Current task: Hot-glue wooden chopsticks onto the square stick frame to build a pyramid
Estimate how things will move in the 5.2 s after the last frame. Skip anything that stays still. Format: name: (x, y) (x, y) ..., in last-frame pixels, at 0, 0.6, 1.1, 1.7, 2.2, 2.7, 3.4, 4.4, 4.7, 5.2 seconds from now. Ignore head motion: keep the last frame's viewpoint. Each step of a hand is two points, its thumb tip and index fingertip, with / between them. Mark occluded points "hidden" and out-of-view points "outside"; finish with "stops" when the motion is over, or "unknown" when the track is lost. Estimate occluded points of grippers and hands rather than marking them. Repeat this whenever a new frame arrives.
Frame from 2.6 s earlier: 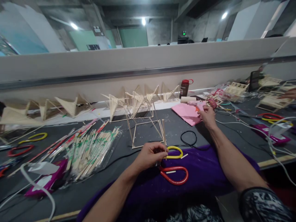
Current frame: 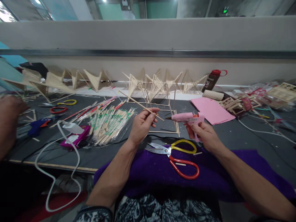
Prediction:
right hand: (190, 124)/(189, 131) (190, 125)/(191, 135) (188, 126)/(192, 136) (188, 126)/(191, 135) (188, 126)/(191, 135) (188, 127)/(190, 135) (188, 127)/(184, 131) (191, 120)/(186, 122) (187, 132)/(182, 127) (187, 135)/(181, 125)

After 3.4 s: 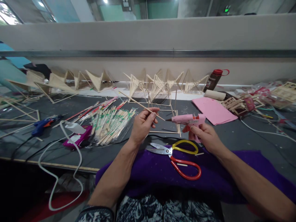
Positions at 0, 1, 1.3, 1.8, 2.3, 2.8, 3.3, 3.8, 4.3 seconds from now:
pink hot glue gun: (191, 121) (193, 116) (188, 119) (187, 117) (191, 119) stops
right hand: (190, 127)/(186, 131) (193, 120)/(188, 123) (188, 133)/(183, 127) (189, 135)/(183, 125) (192, 125)/(186, 127) (192, 124)/(187, 130) (191, 126)/(189, 130) (191, 126)/(191, 132) (191, 126)/(191, 132)

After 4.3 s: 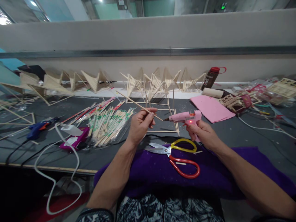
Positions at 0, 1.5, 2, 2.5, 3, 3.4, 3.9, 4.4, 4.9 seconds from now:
right hand: (189, 125)/(189, 130) (188, 125)/(190, 132) (188, 125)/(189, 132) (188, 125)/(190, 134) (187, 127)/(190, 135) stops

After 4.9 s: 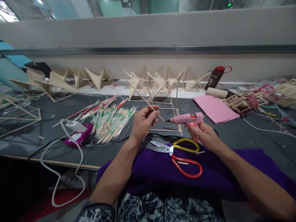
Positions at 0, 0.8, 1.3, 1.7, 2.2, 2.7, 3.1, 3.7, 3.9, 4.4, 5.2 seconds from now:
right hand: (189, 127)/(193, 137) (191, 127)/(192, 133) (190, 127)/(189, 131) (192, 126)/(187, 126) (193, 126)/(187, 126) (192, 125)/(191, 130) (190, 126)/(192, 132) stops

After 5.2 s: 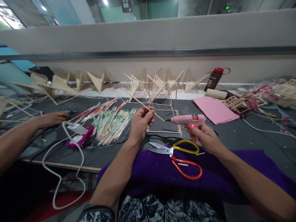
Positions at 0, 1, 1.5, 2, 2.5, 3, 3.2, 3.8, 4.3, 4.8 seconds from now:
right hand: (190, 128)/(192, 135) (190, 128)/(191, 134) (190, 127)/(189, 132) (191, 126)/(189, 130) (192, 127)/(187, 127) (192, 127)/(188, 131) (190, 127)/(189, 132) (190, 127)/(191, 136) stops

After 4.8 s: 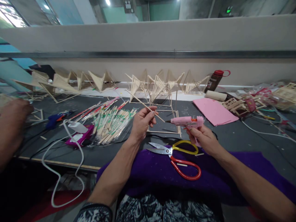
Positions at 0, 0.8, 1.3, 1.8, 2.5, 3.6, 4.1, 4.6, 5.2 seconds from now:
right hand: (189, 127)/(192, 137) (189, 128)/(191, 137) (188, 128)/(192, 138) (188, 128)/(187, 136) (190, 127)/(187, 131) (188, 128)/(192, 137) (188, 128)/(191, 136) (199, 115)/(187, 122) (197, 122)/(187, 128)

